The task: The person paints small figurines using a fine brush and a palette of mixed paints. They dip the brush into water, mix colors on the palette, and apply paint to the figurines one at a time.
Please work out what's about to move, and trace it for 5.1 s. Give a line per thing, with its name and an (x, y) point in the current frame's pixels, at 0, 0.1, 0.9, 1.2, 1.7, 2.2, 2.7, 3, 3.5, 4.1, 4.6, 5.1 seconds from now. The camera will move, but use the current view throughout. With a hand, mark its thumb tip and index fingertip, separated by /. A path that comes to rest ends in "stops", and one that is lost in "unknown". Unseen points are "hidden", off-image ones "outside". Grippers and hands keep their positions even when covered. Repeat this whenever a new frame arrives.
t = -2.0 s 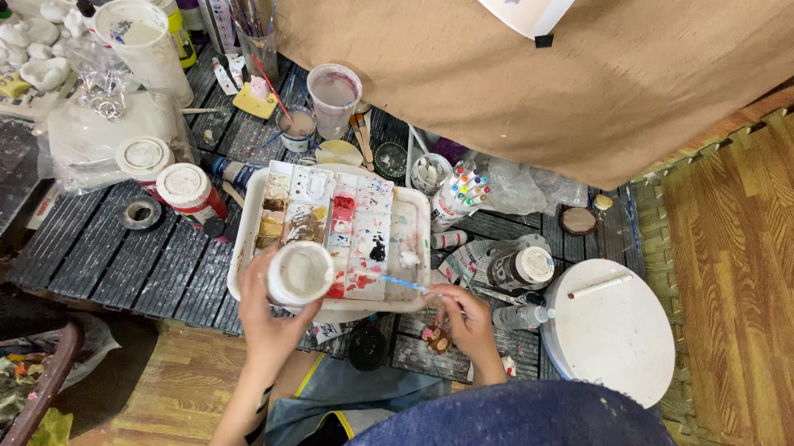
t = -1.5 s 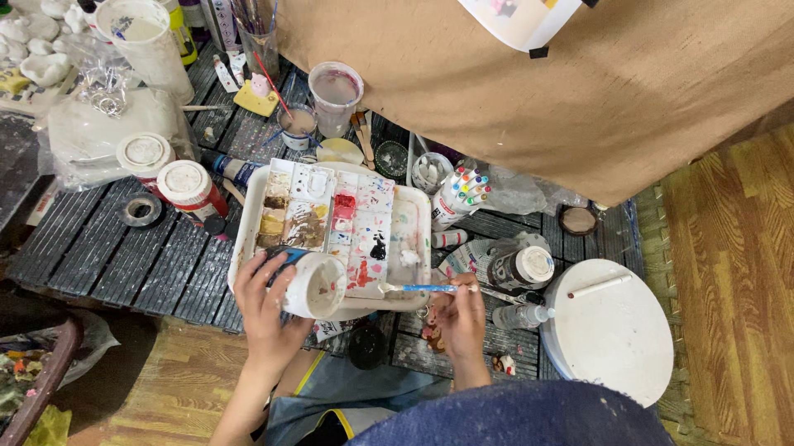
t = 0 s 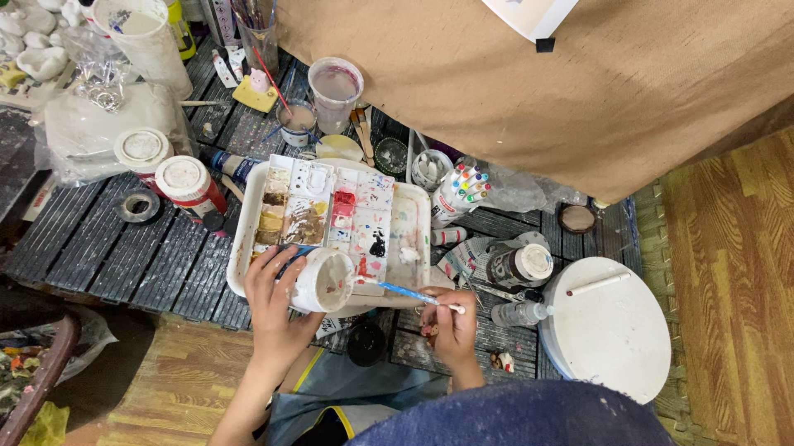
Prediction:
white paint jar: (321, 280) (314, 279) (147, 264) (189, 261) (204, 262) (204, 262) (204, 262) (204, 262) (204, 262) (188, 262) (245, 296) (361, 316)
black jar lid: (365, 343) (365, 343) (365, 343) (365, 343) (365, 343) (368, 356) (382, 374) (368, 376) (272, 376) (278, 306) (270, 287) (403, 306)
blue sculpting tool with white tips: (407, 292) (409, 293) (421, 285) (414, 276) (399, 323) (414, 339) (408, 350) (398, 342) (241, 320) (140, 278) (225, 286) (341, 295)
left hand: (322, 301)/(304, 260) (318, 299)/(293, 258) (196, 270)/(118, 255) (226, 269)/(164, 248) (328, 368)/(317, 340) (359, 382)/(362, 357) (364, 404)/(366, 362) (374, 383)/(368, 338) (257, 339)/(265, 324) (225, 275)/(163, 259) (263, 320)/(220, 281) (359, 344)/(342, 279)
right hand: (442, 306)/(444, 301) (445, 306)/(448, 302) (451, 286)/(444, 286) (437, 298)/(439, 299) (408, 344)/(408, 336) (388, 364)/(396, 355) (361, 385)/(390, 337) (353, 382)/(380, 335) (266, 390)/(284, 334) (296, 319)/(310, 286) (276, 326)/(294, 275) (387, 310)/(384, 278)

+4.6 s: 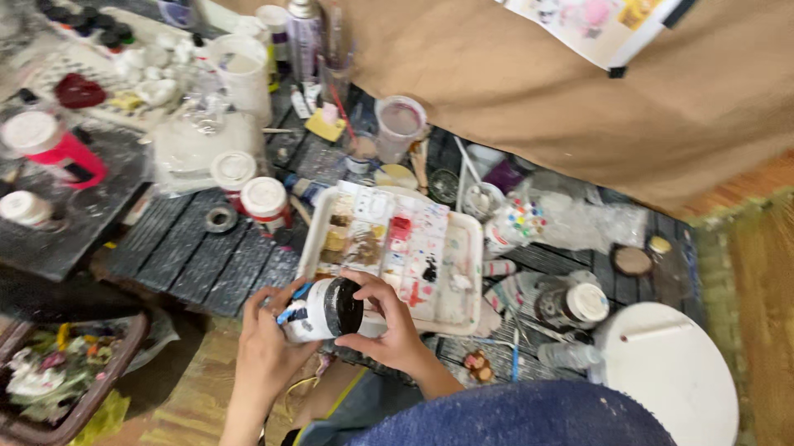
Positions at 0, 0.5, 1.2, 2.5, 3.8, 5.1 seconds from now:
white paint jar: (313, 312) (414, 342) (440, 344) (368, 304) (247, 283) (254, 276)
black jar lid: (345, 307) (448, 337) (478, 334) (408, 301) (228, 285) (246, 272)
blue sculpting tool with white tips: (293, 301) (394, 319) (409, 336) (306, 281) (191, 296) (182, 308)
fine blue paintbrush: (339, 166) (339, 166) (339, 166) hidden (399, 112) (369, 87)
left hand: (322, 336)/(291, 296) (408, 369)/(396, 303) (435, 369)/(420, 318) (352, 313)/(337, 292) (267, 297)/(214, 284) (231, 299)/(200, 288)
right hand: (336, 343)/(356, 296) (439, 338)/(437, 307) (459, 336)/(463, 309) (412, 302)/(410, 270) (410, 114)/(403, 120) (363, 175)/(354, 162)

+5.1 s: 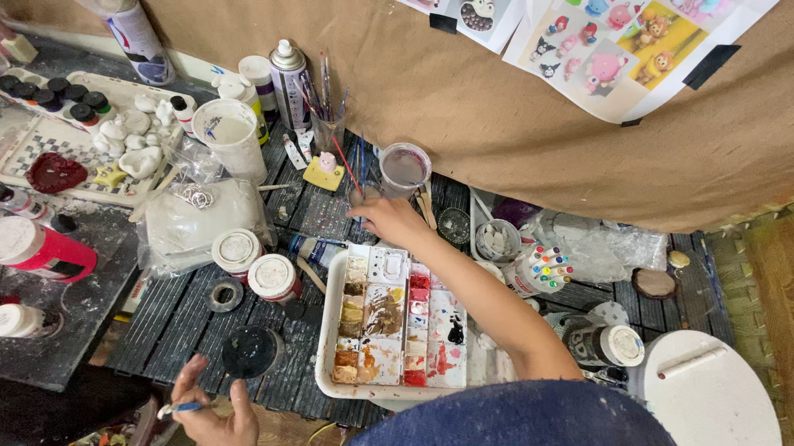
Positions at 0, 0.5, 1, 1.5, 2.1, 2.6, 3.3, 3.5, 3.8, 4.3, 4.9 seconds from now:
blue sculpting tool with white tips: (185, 406) (186, 401) (193, 397) (193, 399) (188, 403) (184, 408) (178, 416) (179, 413) (180, 416) (180, 415) (214, 405)
fine blue paintbrush with silver ferrule: hidden (386, 175) (379, 171) (359, 185) hidden hidden (333, 175) stops
left hand: (236, 385)/(203, 380) (232, 380)/(199, 371) (237, 377)/(214, 382) (237, 377)/(214, 387) (225, 373)/(202, 386) (220, 376)/(203, 382) (218, 384)/(198, 383) (216, 385)/(199, 393) (217, 387)/(200, 409) (225, 384)/(204, 401) (255, 387)/(235, 406)
right hand: (363, 228)/(352, 216) (398, 165)/(392, 167) (377, 168)/(379, 168) (369, 191)/(367, 176) (355, 157)/(350, 154) (343, 154)/(347, 157) (338, 161)/(345, 162) (341, 156)/(345, 159) (341, 138)/(336, 134) (337, 139)/(336, 127) (373, 204)/(357, 162)

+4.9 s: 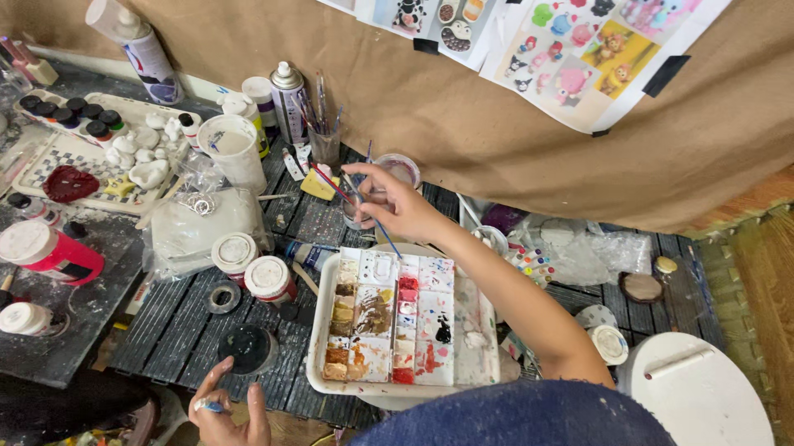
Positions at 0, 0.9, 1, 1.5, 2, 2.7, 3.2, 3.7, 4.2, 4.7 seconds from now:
blue sculpting tool with white tips: (211, 405) (238, 373) (237, 373) (243, 385) (242, 385) (311, 217) (406, 186) (489, 204) (487, 224) (480, 244)
left hand: (251, 388)/(231, 406) (275, 369)/(247, 350) (276, 369)/(248, 351) (274, 375)/(249, 360) (270, 371)/(251, 370) (321, 241)/(343, 228) (414, 202)/(424, 190) (345, 147)/(342, 149) (346, 164)/(345, 168) (345, 157)/(336, 151)
right hand: (361, 210)/(345, 171) (376, 207)/(376, 203) (369, 209)/(370, 208) (356, 206)/(360, 211) (352, 206)/(357, 209) (365, 251)/(357, 238) (416, 224)/(414, 216) (489, 238)/(493, 231) (495, 256)/(498, 245) (491, 268)/(495, 258)

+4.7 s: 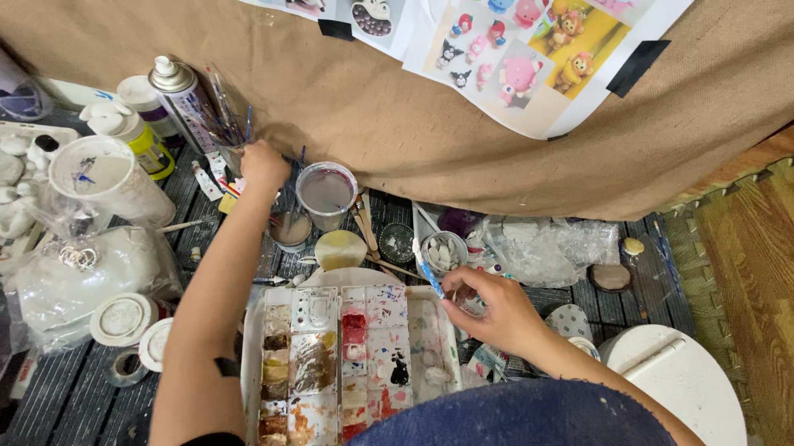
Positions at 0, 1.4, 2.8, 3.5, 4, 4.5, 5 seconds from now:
blue sculpting tool with white tips: (431, 275) (412, 329) (465, 335) (466, 383) (478, 396) (527, 391) (500, 372)
dark-handled paintbrush: hidden hidden (231, 174) (184, 211) (192, 189) (195, 178) (187, 170)
left hand: (277, 162)/(266, 155) (239, 167)/(236, 167) (195, 164)/(201, 159) (207, 281)/(204, 263) (243, 296)/(247, 289) (219, 220)/(220, 221) (209, 200)/(176, 166)
right hand: (445, 305)/(450, 290) (429, 350)/(431, 333) (480, 368)/(481, 346) (472, 426)/(476, 412) (474, 436)/(467, 425) (534, 424)/(530, 415) (509, 403)/(506, 393)

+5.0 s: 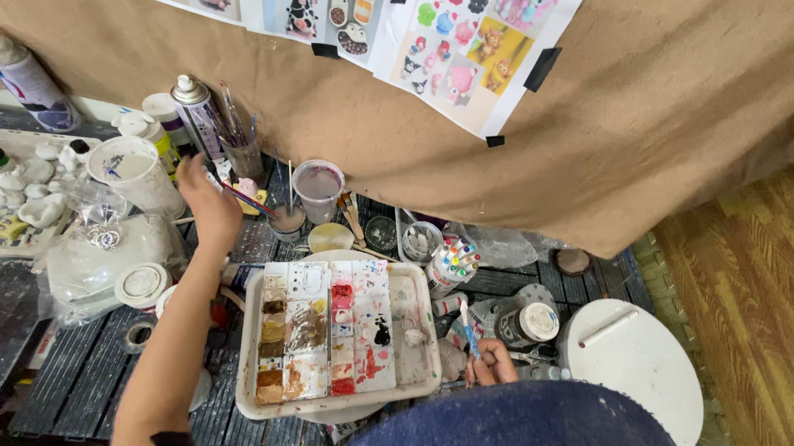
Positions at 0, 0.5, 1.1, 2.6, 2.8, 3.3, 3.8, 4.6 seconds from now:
blue sculpting tool with white tips: (470, 334) (495, 333) (527, 327) (520, 341) (518, 342) (510, 345) (479, 339) (449, 357)
thin red paintbrush: (249, 201) (257, 195) (217, 176) (235, 156) (230, 171) (255, 191) (252, 197) (244, 212)
fine blue paintbrush with silver ferrule: (247, 202) (254, 197) (223, 185) (238, 169) (237, 182) (253, 192) (238, 171) (443, 356)
dark-handled paintbrush: (208, 165) (211, 172) (215, 178) (241, 174) (240, 184) (252, 191) (250, 195) (245, 205)
left hand: (224, 191)/(200, 160) (261, 190)/(258, 194) (210, 168)/(212, 169) (244, 162)/(249, 162) (237, 172)/(241, 171) (263, 192)/(253, 181) (258, 167)/(244, 158) outside/(427, 424)
right hand: (478, 360)/(476, 352) (496, 357)/(495, 347) (527, 353)/(524, 346) (523, 367)/(522, 361) (523, 367)/(522, 362) (516, 366)/(517, 357) (494, 368)/(491, 362) (441, 385)/(431, 384)

